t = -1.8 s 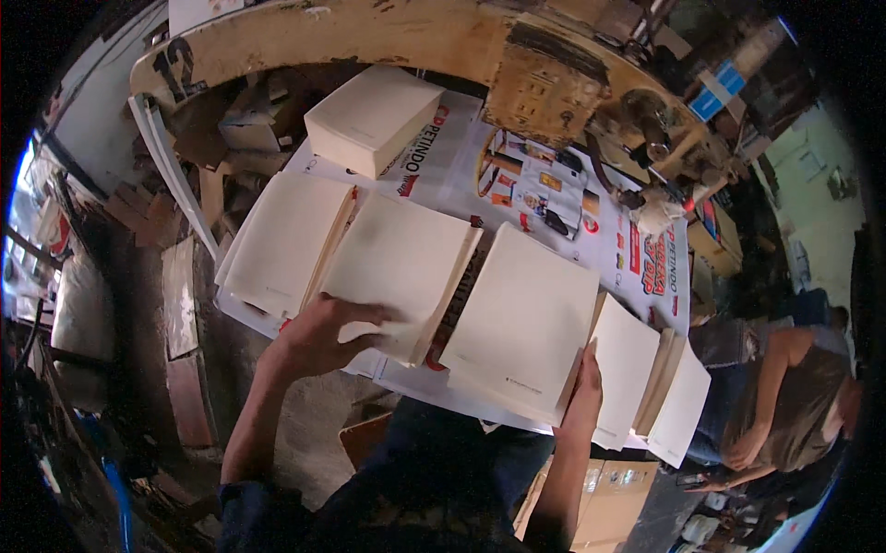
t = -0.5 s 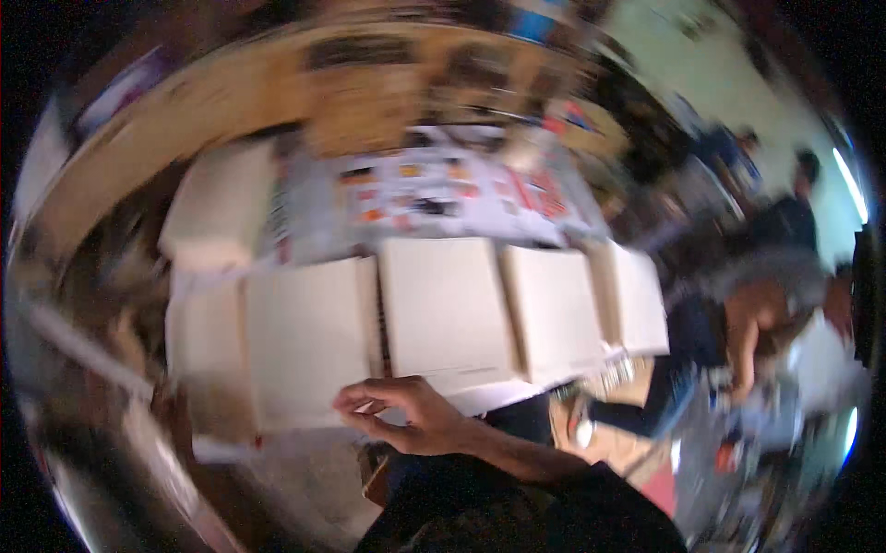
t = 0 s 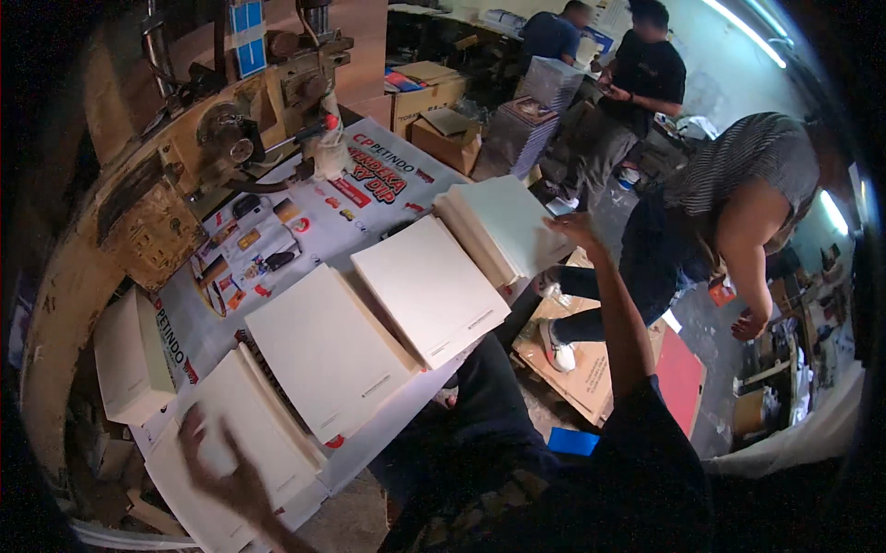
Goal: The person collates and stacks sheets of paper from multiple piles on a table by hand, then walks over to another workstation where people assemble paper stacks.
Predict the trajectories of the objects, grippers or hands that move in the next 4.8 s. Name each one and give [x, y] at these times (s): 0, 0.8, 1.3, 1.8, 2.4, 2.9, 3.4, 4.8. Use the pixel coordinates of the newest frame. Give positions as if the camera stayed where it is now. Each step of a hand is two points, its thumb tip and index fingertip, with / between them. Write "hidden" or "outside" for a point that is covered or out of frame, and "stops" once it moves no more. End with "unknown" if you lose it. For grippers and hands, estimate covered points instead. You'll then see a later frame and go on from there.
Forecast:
folded cream paper sheets: [515, 224] [504, 242] [424, 292] [323, 354] [288, 368] [203, 482] [488, 237] [408, 283]
left hand: [222, 427]/[202, 417] [403, 347]/[383, 344] [322, 400]/[313, 397] [303, 486]/[271, 462] [221, 510]/[227, 504] [211, 512]/[180, 507] [396, 324]/[391, 310] [268, 457]/[251, 441]
right hand: [543, 223]/[553, 218] [546, 247]/[544, 233] [460, 298]/[457, 266] [375, 331]/[372, 304] [340, 360]/[339, 318] [256, 473]/[232, 441] [526, 264]/[524, 257] [446, 283]/[441, 261]

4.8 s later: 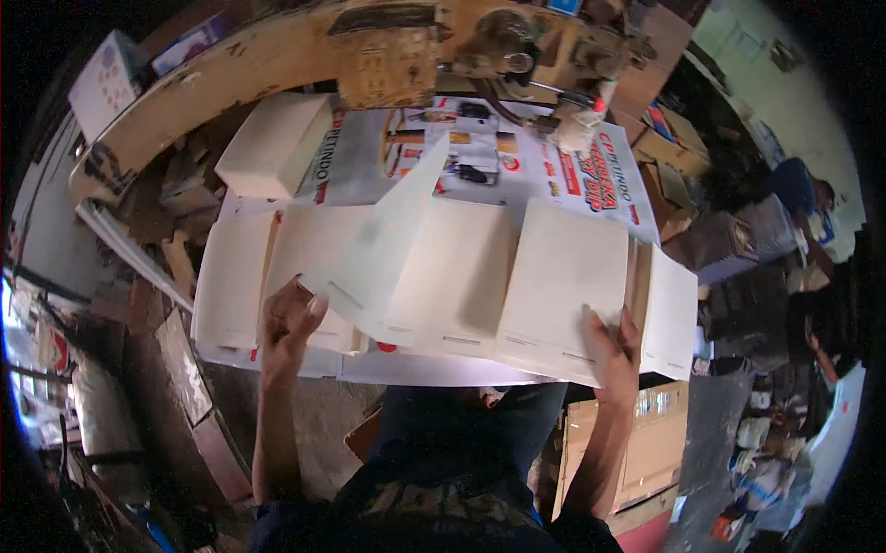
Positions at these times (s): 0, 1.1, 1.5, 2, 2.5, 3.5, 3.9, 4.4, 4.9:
folded cream paper sheets: [568, 288] [449, 259] [286, 266] hidden hidden hidden hidden hidden hidden
folded cream paper sheets: hidden hidden [658, 314] [658, 314] [649, 308] [561, 303] [564, 297] [453, 285] [487, 267]
left hand: [333, 309]/[330, 284] [251, 323]/[250, 324] [230, 281]/[246, 276] [207, 293]/[201, 298] [389, 261]/[385, 234] [450, 355]/[450, 316] [348, 313]/[346, 301] [314, 337]/[310, 325] [256, 310]/[250, 302]
right hand: [592, 316]/[602, 296] [499, 278]/[518, 254] [331, 315]/[337, 288] [393, 313]/[390, 287] [692, 328]/[693, 331] [623, 328]/[630, 306] [594, 318]/[606, 296] [512, 292]/[521, 285] [514, 293]/[533, 268]

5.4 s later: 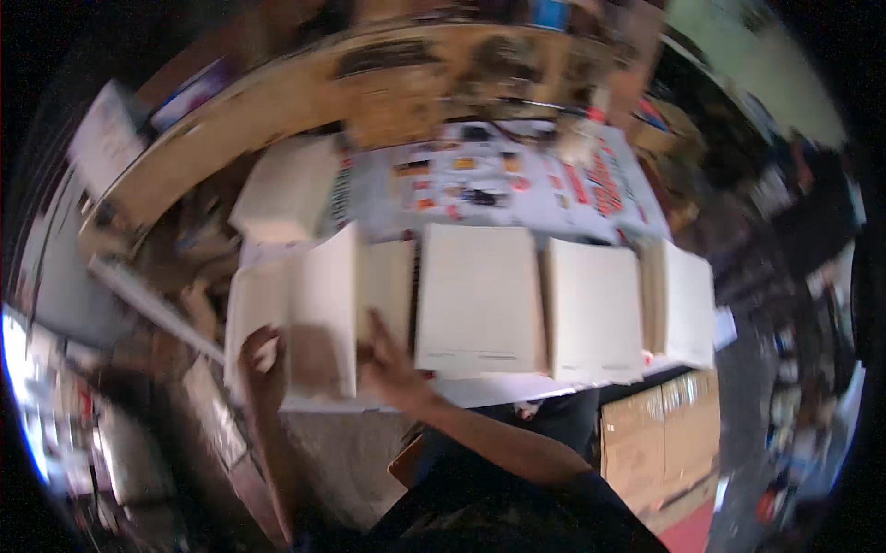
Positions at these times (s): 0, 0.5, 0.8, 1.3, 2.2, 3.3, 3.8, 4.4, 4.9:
folded cream paper sheets: [324, 315] [492, 306] [734, 346] [602, 303] [482, 302] [291, 314] hidden hidden hidden
folded cream paper sheets: hidden hidden hidden hidden hidden [682, 300] [682, 300] [681, 303] [696, 314]
left hand: [285, 336]/[270, 322] [449, 325]/[437, 285] [620, 369]/[613, 344] [532, 370]/[525, 333] [376, 383]/[363, 339] [242, 336]/[237, 332] [252, 374]/[236, 358] [512, 345]/[516, 323] [588, 338]/[577, 339]
right hand: [356, 350]/[369, 307] [560, 346]/[549, 332] [737, 384]/[741, 372] [653, 322]/[656, 303] [540, 294]/[546, 282] [345, 362]/[347, 334] [520, 359]/[514, 342] [702, 323]/[708, 321] [727, 335]/[725, 334]

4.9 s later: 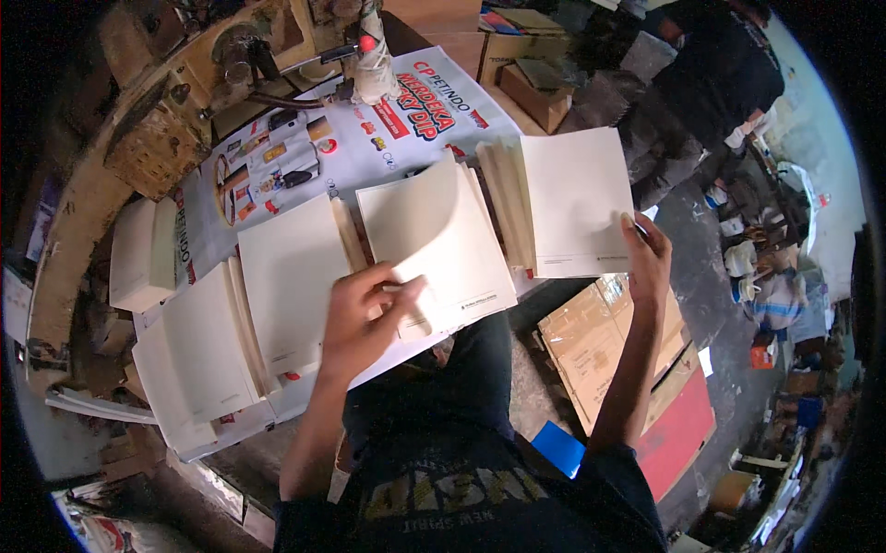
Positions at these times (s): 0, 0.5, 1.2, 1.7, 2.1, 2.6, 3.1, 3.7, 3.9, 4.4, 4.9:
folded cream paper sheets: [577, 203] [569, 195] [446, 237] [431, 236] [312, 283] [301, 284] [199, 336] [457, 219] [610, 232] [483, 231] [437, 250]
left hand: [419, 283]/[413, 287] [321, 318]/[320, 310] [360, 355]/[330, 308] [216, 374]/[208, 365] [251, 405]/[230, 370] [195, 396]/[200, 397] [179, 390]/[168, 376] [361, 270]/[364, 258] [495, 310]/[478, 287] [364, 347]/[344, 302] [263, 334]/[261, 332]
right hand: [627, 215]/[626, 213] [618, 199]/[620, 191] [500, 228]/[506, 201] [473, 231]/[482, 207] [345, 246]/[365, 223] [333, 251]/[338, 231] [223, 346]/[223, 309] [529, 263]/[537, 219] [661, 256]/[666, 237] [533, 234]/[533, 211] [473, 258]/[479, 226]

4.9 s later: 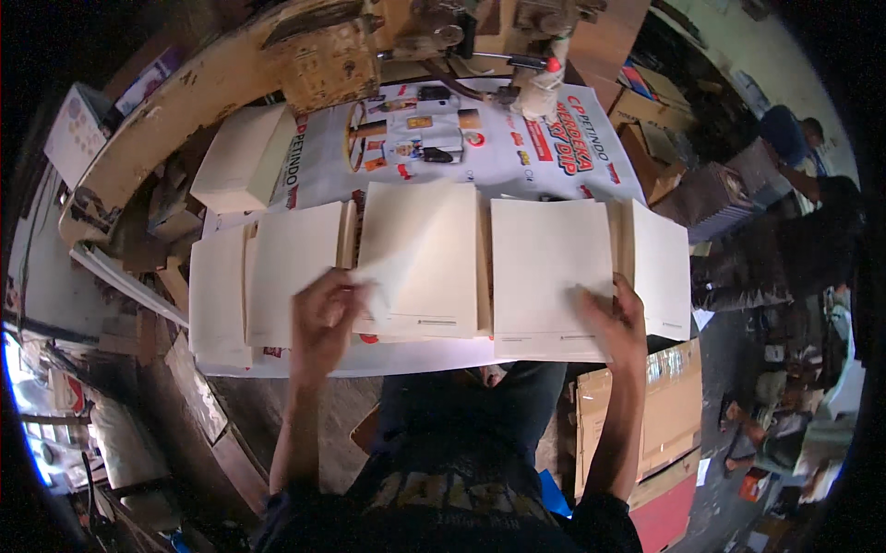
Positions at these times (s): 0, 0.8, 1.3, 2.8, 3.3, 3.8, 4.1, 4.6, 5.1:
folded cream paper sheets: [552, 279] [433, 256] [285, 261] hidden hidden hidden hidden hidden hidden
folded cream paper sheets: hidden hidden hidden [652, 269] [652, 269] [654, 276] [645, 266] [651, 276] [553, 283]
left hand: [368, 290]/[365, 287] [278, 324]/[277, 326] [262, 307]/[251, 282] unknown
right hand: [579, 299]/[591, 272] [471, 262]/[482, 238] [320, 282]/[346, 246] unknown

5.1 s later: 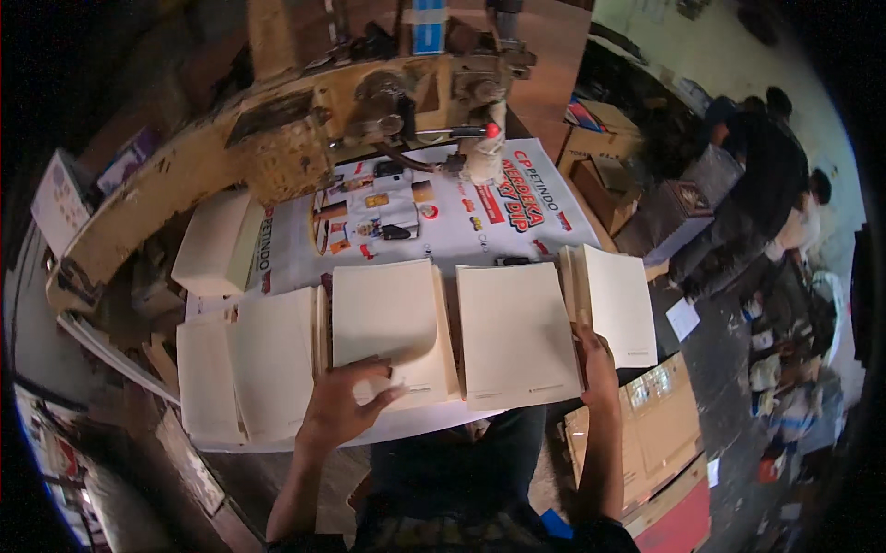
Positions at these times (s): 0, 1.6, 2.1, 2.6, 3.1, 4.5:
folded cream paper sheets: [518, 336] [425, 312] [266, 371] [381, 312] [684, 350] [408, 338]
left hand: [401, 387]/[386, 373] [265, 405]/[269, 407] [234, 387]/[232, 377] [344, 356]/[314, 311] [547, 379]/[540, 368] [291, 413]/[285, 401]
right hand: [582, 318]/[567, 323] [447, 324]/[453, 296] [294, 397]/[295, 348] [437, 361]/[429, 341] [701, 377]/[711, 360] [437, 340]/[445, 320]

